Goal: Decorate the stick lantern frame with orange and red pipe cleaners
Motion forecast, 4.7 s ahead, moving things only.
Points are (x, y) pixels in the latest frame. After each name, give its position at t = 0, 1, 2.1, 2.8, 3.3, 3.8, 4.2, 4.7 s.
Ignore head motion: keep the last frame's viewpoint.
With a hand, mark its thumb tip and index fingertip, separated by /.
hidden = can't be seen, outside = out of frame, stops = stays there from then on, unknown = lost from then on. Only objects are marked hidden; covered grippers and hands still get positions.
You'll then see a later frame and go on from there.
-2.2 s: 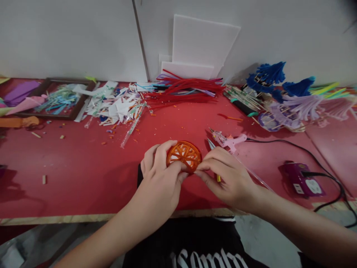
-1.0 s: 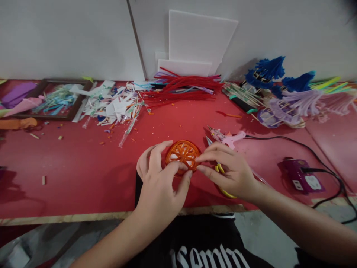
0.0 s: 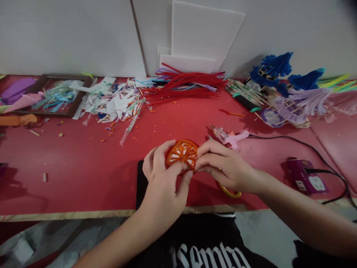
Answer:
pink hot glue gun: (230, 138) (230, 138) (226, 139) (249, 132) (234, 168) (228, 165) (228, 165) (235, 166)
left hand: (184, 170)/(189, 171) (176, 172)/(182, 168) (181, 165)/(181, 167) (176, 161)/(177, 162) (177, 156)/(178, 158) (177, 155)/(180, 158) stops
right hand: (201, 166)/(196, 171) (203, 159)/(195, 164) (231, 132)/(217, 128) (238, 141)/(237, 142) (236, 172)/(230, 172) (233, 167)/(231, 173) (234, 169)/(234, 175) (241, 170)/(244, 179)

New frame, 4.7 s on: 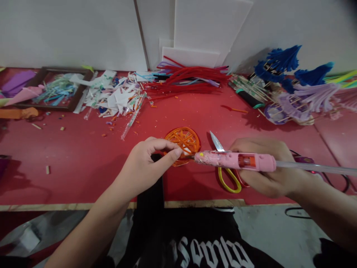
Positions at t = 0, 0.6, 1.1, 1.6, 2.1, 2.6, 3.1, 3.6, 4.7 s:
pink hot glue gun: (237, 160) (235, 161) (241, 160) (262, 153) (235, 139) (247, 134) stops
left hand: (179, 151)/(182, 154) (181, 151)/(184, 152) (181, 152)/(184, 153) (185, 152)/(185, 154) (175, 158)/(178, 155) (178, 156)/(178, 160) (180, 156)/(179, 158) (181, 157)/(182, 160) (175, 157)/(179, 161)
right hand: (243, 163)/(245, 172) (243, 163)/(242, 170) (244, 162)/(250, 172) (260, 154)/(264, 160) (251, 130)/(236, 132) (194, 158)/(191, 155) (194, 163)/(193, 167) (196, 157)/(198, 159) (190, 153)/(192, 160)

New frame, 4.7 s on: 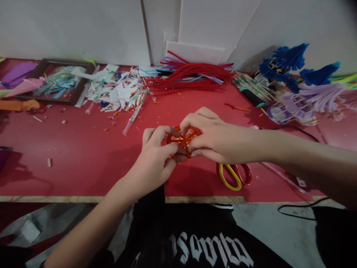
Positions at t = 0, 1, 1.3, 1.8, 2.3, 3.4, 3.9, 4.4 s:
left hand: (177, 153)/(181, 157) (180, 152)/(183, 147) (179, 155)/(185, 153) (165, 146)/(170, 145) (141, 126)/(147, 120) (111, 113)/(115, 122) (166, 137)/(166, 133) (183, 146)/(186, 145)
right hand: (193, 149)/(194, 156) (195, 153)/(193, 153) (197, 152)/(192, 148) (198, 151)/(195, 153) (210, 141)/(208, 142) (163, 93)/(166, 100) (202, 110)/(196, 105) (198, 143)/(192, 140)

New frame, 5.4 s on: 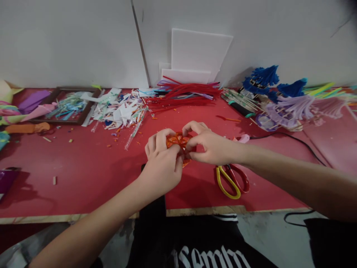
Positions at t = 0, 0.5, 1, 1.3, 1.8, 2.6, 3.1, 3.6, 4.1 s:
pink hot glue gun: (241, 140) (241, 140) (241, 140) (241, 140) (241, 140) (241, 140) (241, 140) (241, 140) (233, 143)
right hand: (187, 156)/(189, 159) (190, 156)/(188, 158) (210, 150)/(208, 155) (204, 151)/(205, 160) (205, 140)/(204, 146) (196, 139)/(192, 144) (184, 142)/(181, 153) unknown

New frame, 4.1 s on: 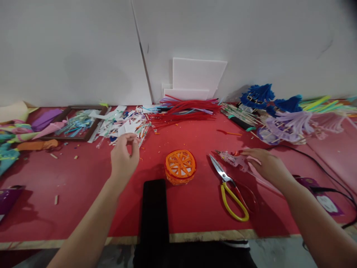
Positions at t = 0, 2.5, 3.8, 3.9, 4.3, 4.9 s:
orange stick lantern frame: (181, 167) (162, 126) stops
pink hot glue gun: (238, 160) (238, 148) stops
scissors with yellow and red handles: (230, 186) (230, 186) (233, 173) (241, 168) stops
bunch of red pipe cleaners: (187, 108) (182, 80) (178, 196) (177, 194) (174, 178) (181, 172)
left hand: (135, 142)/(138, 138) (171, 135)/(150, 121) (189, 161)/(188, 164) stops
right hand: (248, 157)/(240, 155) (185, 98)/(186, 93) (228, 175)/(233, 162) (232, 169)/(235, 158) (186, 154)/(189, 162) (189, 163)/(190, 166)

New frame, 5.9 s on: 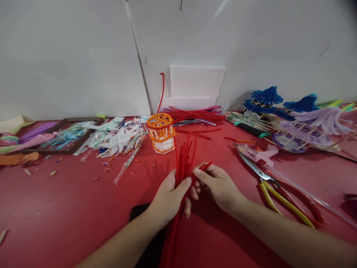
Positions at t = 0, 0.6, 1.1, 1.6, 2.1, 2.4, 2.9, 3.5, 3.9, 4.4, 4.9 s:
bunch of red pipe cleaners: (180, 191) (180, 197) (179, 197) (181, 198) (181, 197) (180, 197) (177, 192) (179, 193) (179, 201) (179, 205) (179, 207)
left hand: (193, 176)/(191, 182) (195, 178)/(192, 179) (193, 176)/(190, 179) (196, 180)/(193, 182) (191, 174)/(191, 180) (193, 175)/(191, 176) (192, 175)/(185, 178) (190, 178)/(186, 179) stops
right hand: (194, 169)/(196, 175) (197, 167)/(198, 170) (193, 169)/(199, 187) (198, 165)/(201, 174) (192, 174)/(193, 180) (193, 172)/(193, 178) (195, 168)/(196, 170) (203, 172)/(202, 177) (201, 172)/(201, 177) (202, 170)/(200, 173) (203, 169)/(204, 171)

